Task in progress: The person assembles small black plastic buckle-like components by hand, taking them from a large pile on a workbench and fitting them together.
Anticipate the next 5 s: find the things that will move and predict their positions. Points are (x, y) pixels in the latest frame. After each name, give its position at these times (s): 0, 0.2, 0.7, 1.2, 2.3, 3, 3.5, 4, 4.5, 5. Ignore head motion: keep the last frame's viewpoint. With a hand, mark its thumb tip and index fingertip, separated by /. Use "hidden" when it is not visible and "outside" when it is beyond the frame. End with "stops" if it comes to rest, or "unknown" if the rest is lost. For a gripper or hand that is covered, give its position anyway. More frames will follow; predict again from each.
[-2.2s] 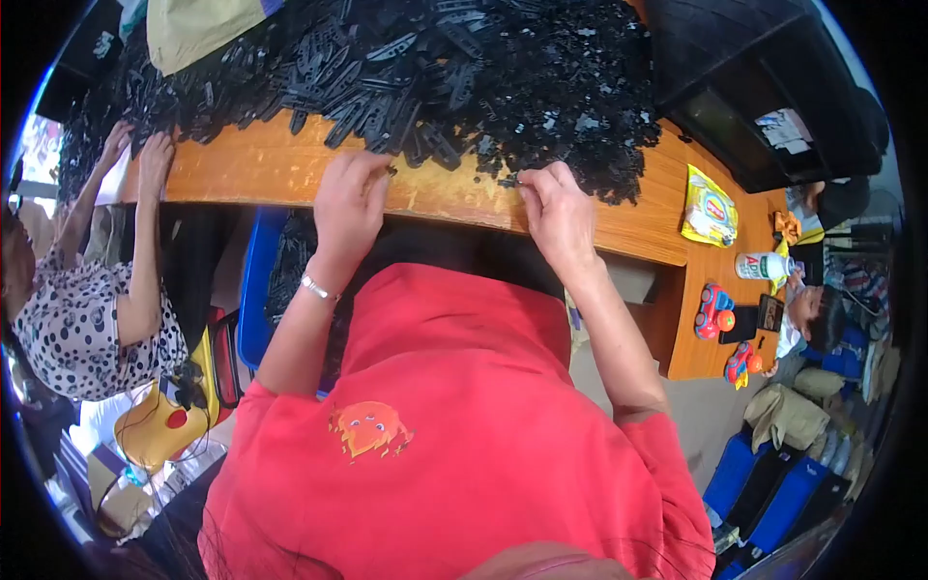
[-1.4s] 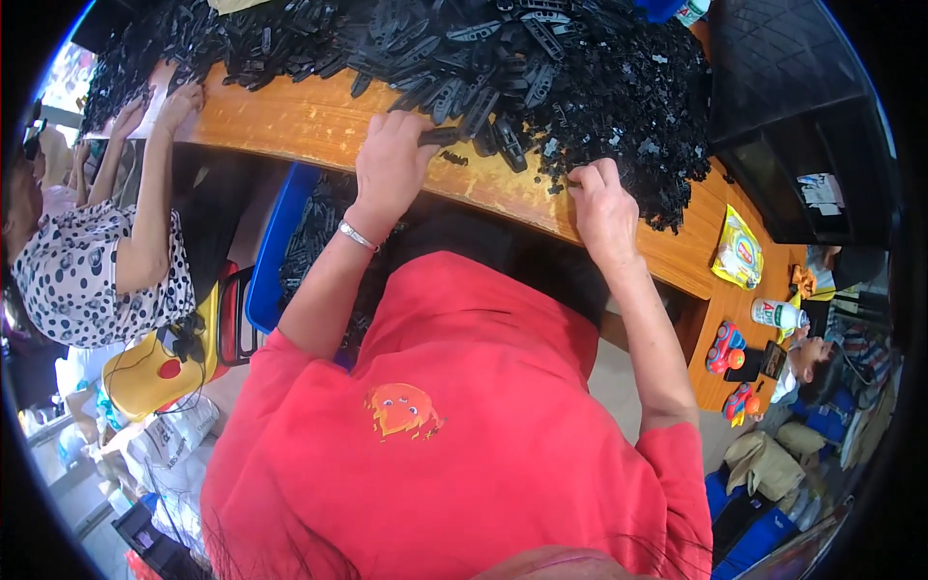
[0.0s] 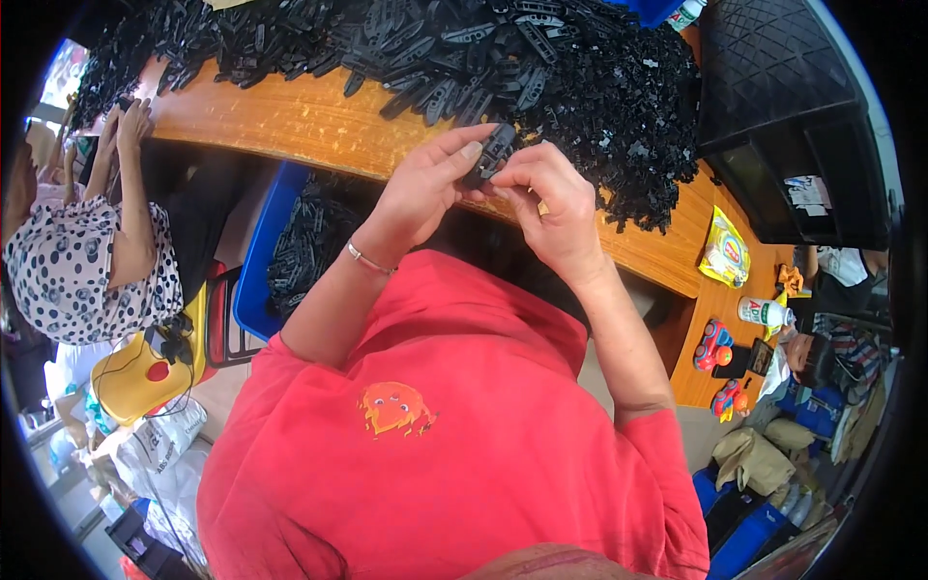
black oblong plastic buckle: (490, 155) (479, 175) (464, 209) hidden hidden hidden hidden hidden hidden hidden
black oblong plastic buckle: hidden hidden hidden hidden (458, 126) (467, 129) (447, 142) hidden hidden hidden
black oblong plastic buckle: (502, 144) (502, 144) (502, 144) (502, 144) (502, 144) (502, 144) (502, 144) (502, 144) (509, 155) (521, 154)
small black plastic insert: (447, 157) (447, 157) (447, 157) (447, 157) (471, 127) hidden hidden hidden hidden hidden
left hand: (471, 145)/(492, 132) (476, 151)/(496, 151) (464, 217)/(476, 194) (350, 219)/(351, 205) (446, 134)/(453, 104) (459, 136)/(464, 105) (453, 157)/(454, 123) (346, 193)/(345, 170) (496, 150)/(511, 134) (515, 163)/(522, 144)
right hand: (506, 183)/(505, 175) (502, 189)/(501, 183) (472, 222)/(485, 207) (430, 205)/(439, 189) (475, 136)/(482, 126) (479, 140)/(487, 131) (452, 171)/(472, 164) (497, 198)/(504, 192) (544, 172)/(546, 166) (545, 164)/(562, 159)

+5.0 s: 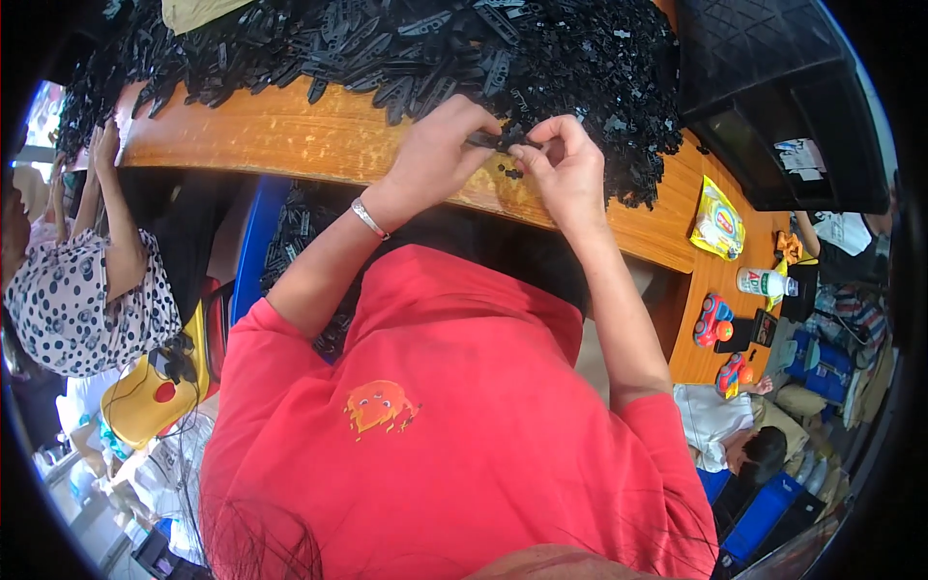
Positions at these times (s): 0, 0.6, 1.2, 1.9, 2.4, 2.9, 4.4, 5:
black oblong plastic buckle: (490, 141) (487, 139) (476, 160) hidden hidden hidden hidden hidden
black oblong plastic buckle: hidden hidden hidden (440, 128) (443, 124) (428, 111) (440, 164) (422, 201)
left hand: (485, 150)/(490, 130) (492, 154)/(499, 131) (486, 176)/(492, 156) (342, 218)/(343, 197) (440, 115)/(432, 93) (422, 117)/(418, 92) (433, 137)/(457, 134) (420, 209)/(427, 180)
right hand: (517, 148)/(534, 141) (516, 163)/(524, 153) (507, 174)/(505, 166) (480, 209)/(483, 198) (525, 166)/(528, 164) (535, 171)/(538, 160) (470, 170)/(464, 166) (424, 221)/(442, 204)

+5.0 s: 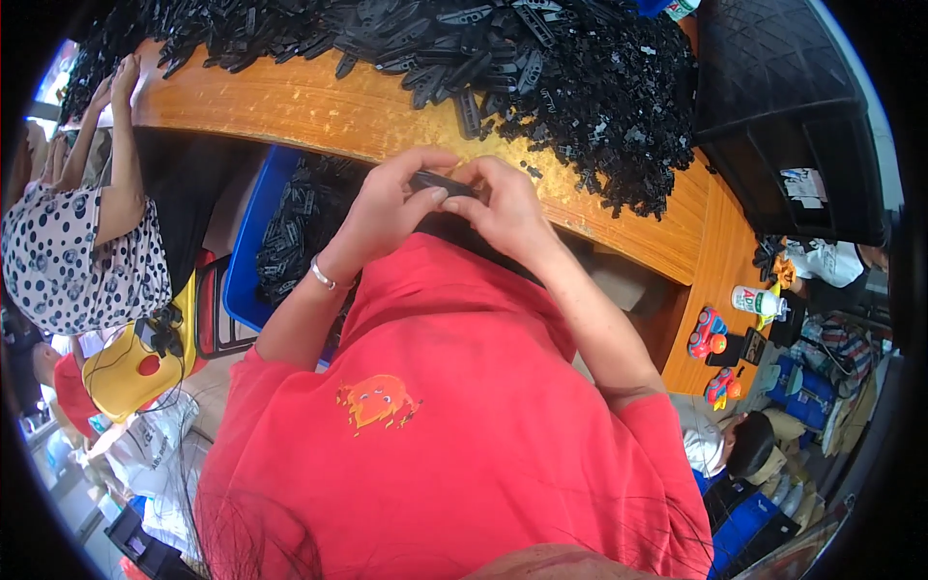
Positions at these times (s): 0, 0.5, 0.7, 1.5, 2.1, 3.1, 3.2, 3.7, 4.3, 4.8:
black oblong plastic buckle: (467, 113) (467, 113) (477, 102) (463, 102) (453, 106) (427, 137) (421, 149) hidden hidden hidden
left hand: (442, 193)/(452, 165) (403, 151)/(412, 139) (457, 122)/(472, 115) (461, 114)/(458, 102) (443, 99)/(457, 81) (429, 102)/(447, 126) (428, 113)/(441, 138) (417, 160)/(427, 154) (312, 218)/(311, 205) (423, 93)/(417, 84)
right hand: (444, 206)/(463, 191) (498, 139)/(493, 130) (497, 138)/(491, 129) (493, 120)/(500, 112) (474, 117)/(493, 115) (454, 137)/(450, 134) (446, 146)/(442, 145) (427, 171)/(428, 160) (438, 218)/(439, 198) (521, 160)/(522, 155)

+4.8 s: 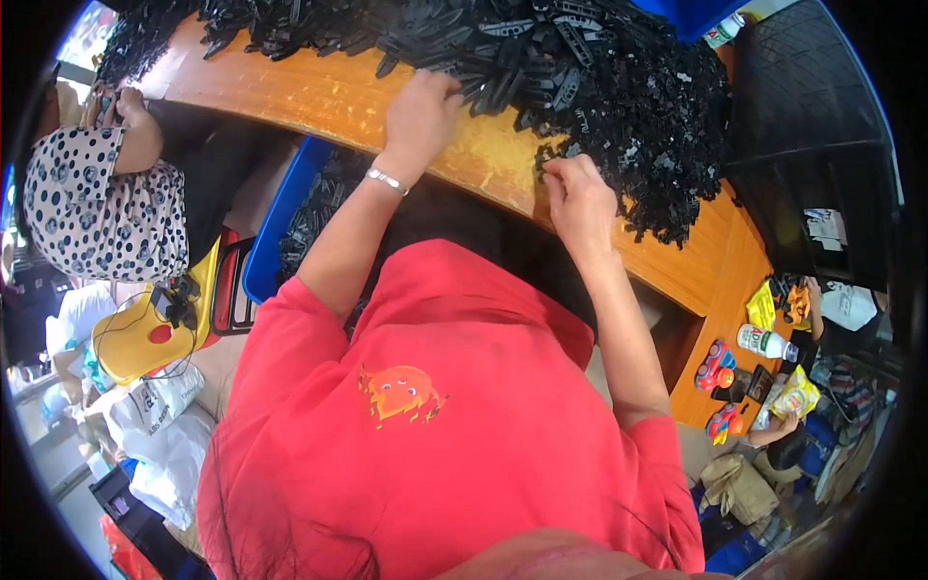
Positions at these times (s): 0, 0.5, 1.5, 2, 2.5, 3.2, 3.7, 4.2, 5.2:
black oblong plastic buckle: hidden (440, 106) (460, 123) (460, 119) (464, 121) (454, 148) (423, 176) hidden hidden
left hand: (459, 102)/(453, 93) (437, 124)/(434, 103) (465, 133)/(459, 103) (464, 129)/(458, 99) (464, 125)/(465, 98) (456, 119)/(475, 130) (422, 184)/(427, 159) (454, 115)/(443, 102) (481, 113)/(488, 89)
right hand: (549, 177)/(551, 173) (535, 157)/(541, 146) (530, 142)/(542, 132) (477, 127)/(491, 122) (484, 139)/(491, 133) (488, 154)/(484, 148) (426, 197)/(443, 181) (537, 169)/(550, 162) (509, 123)/(517, 115)

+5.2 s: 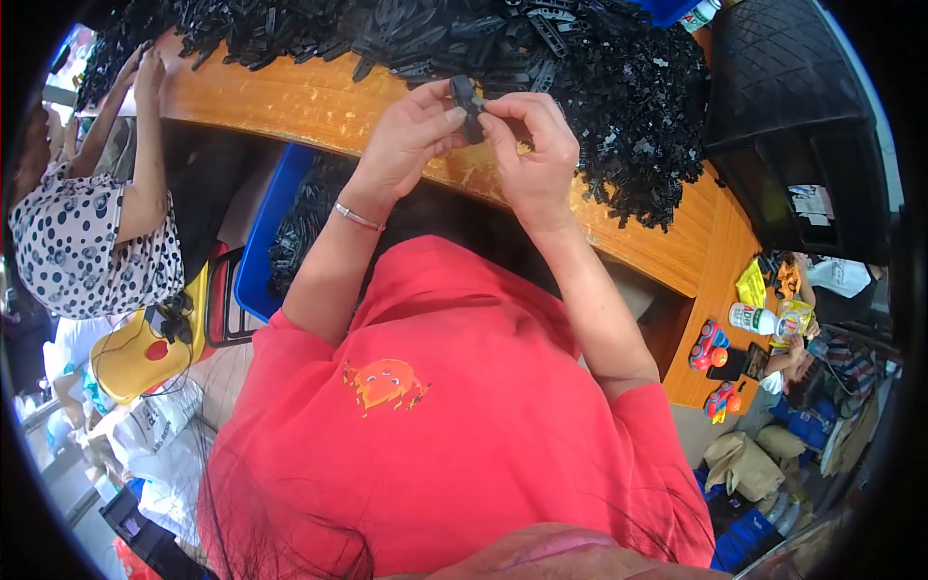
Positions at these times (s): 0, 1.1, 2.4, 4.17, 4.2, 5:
black oblong plastic buckle: (467, 109) (457, 149) hidden hidden hidden hidden
black oblong plastic buckle: hidden hidden hidden (443, 86) (444, 84) (443, 118)
left hand: (458, 110)/(465, 85) (455, 128)/(469, 138) (470, 119)/(476, 99) (429, 93)/(433, 76) (433, 91)/(436, 75) (434, 126)/(435, 108)
right hand: (486, 119)/(494, 111) (489, 154)/(486, 154) (531, 123)/(534, 116) (527, 148)/(527, 141) (526, 148)/(526, 142) (477, 149)/(484, 141)

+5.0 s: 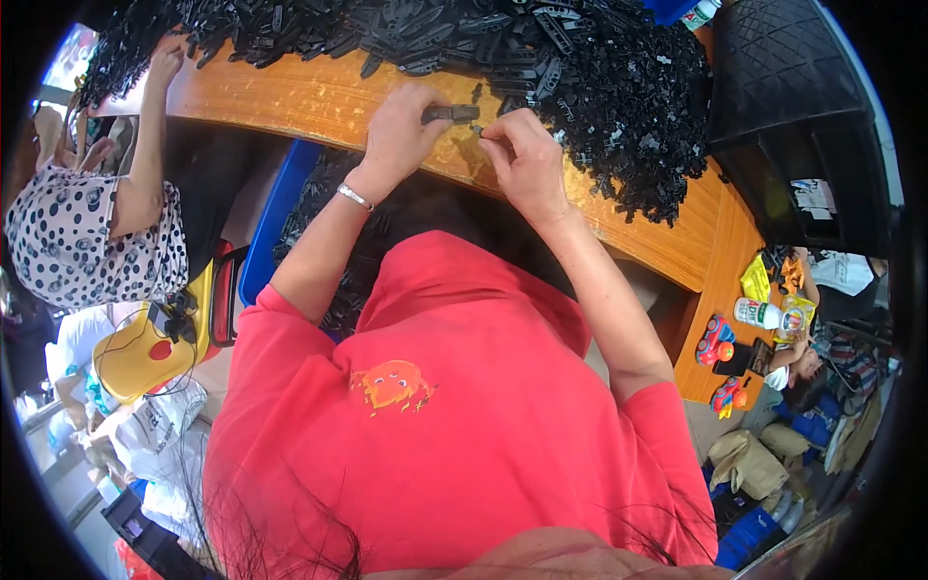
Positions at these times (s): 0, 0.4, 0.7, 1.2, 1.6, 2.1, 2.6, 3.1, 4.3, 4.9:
black oblong plastic buckle: (451, 113) (462, 120) (466, 127) (463, 131) (470, 132) (437, 140) hidden hidden hidden hidden
black oblong plastic buckle: hidden hidden hidden hidden hidden hidden (424, 65) (424, 69) (438, 115) (431, 148)
small black plastic insert: (476, 93) (476, 93) (476, 93) (476, 93) (476, 93) (476, 93) hidden hidden (437, 129) hidden
left hand: (441, 121)/(443, 103) (469, 136)/(475, 113) (477, 136)/(478, 117) (459, 132)/(472, 109) (465, 134)/(467, 106) (449, 156)/(452, 126) (420, 75)/(423, 62) (417, 83)/(409, 76) (419, 103)/(439, 93) (440, 147)/(450, 140)
right hand: (486, 143)/(492, 135) (491, 140)/(495, 134) (493, 139)/(496, 134) (494, 135)/(500, 130) (485, 139)/(489, 134) (439, 171)/(457, 164) (481, 103)/(478, 93) (478, 103)/(474, 96) (454, 137)/(454, 128) (455, 158)/(458, 145)

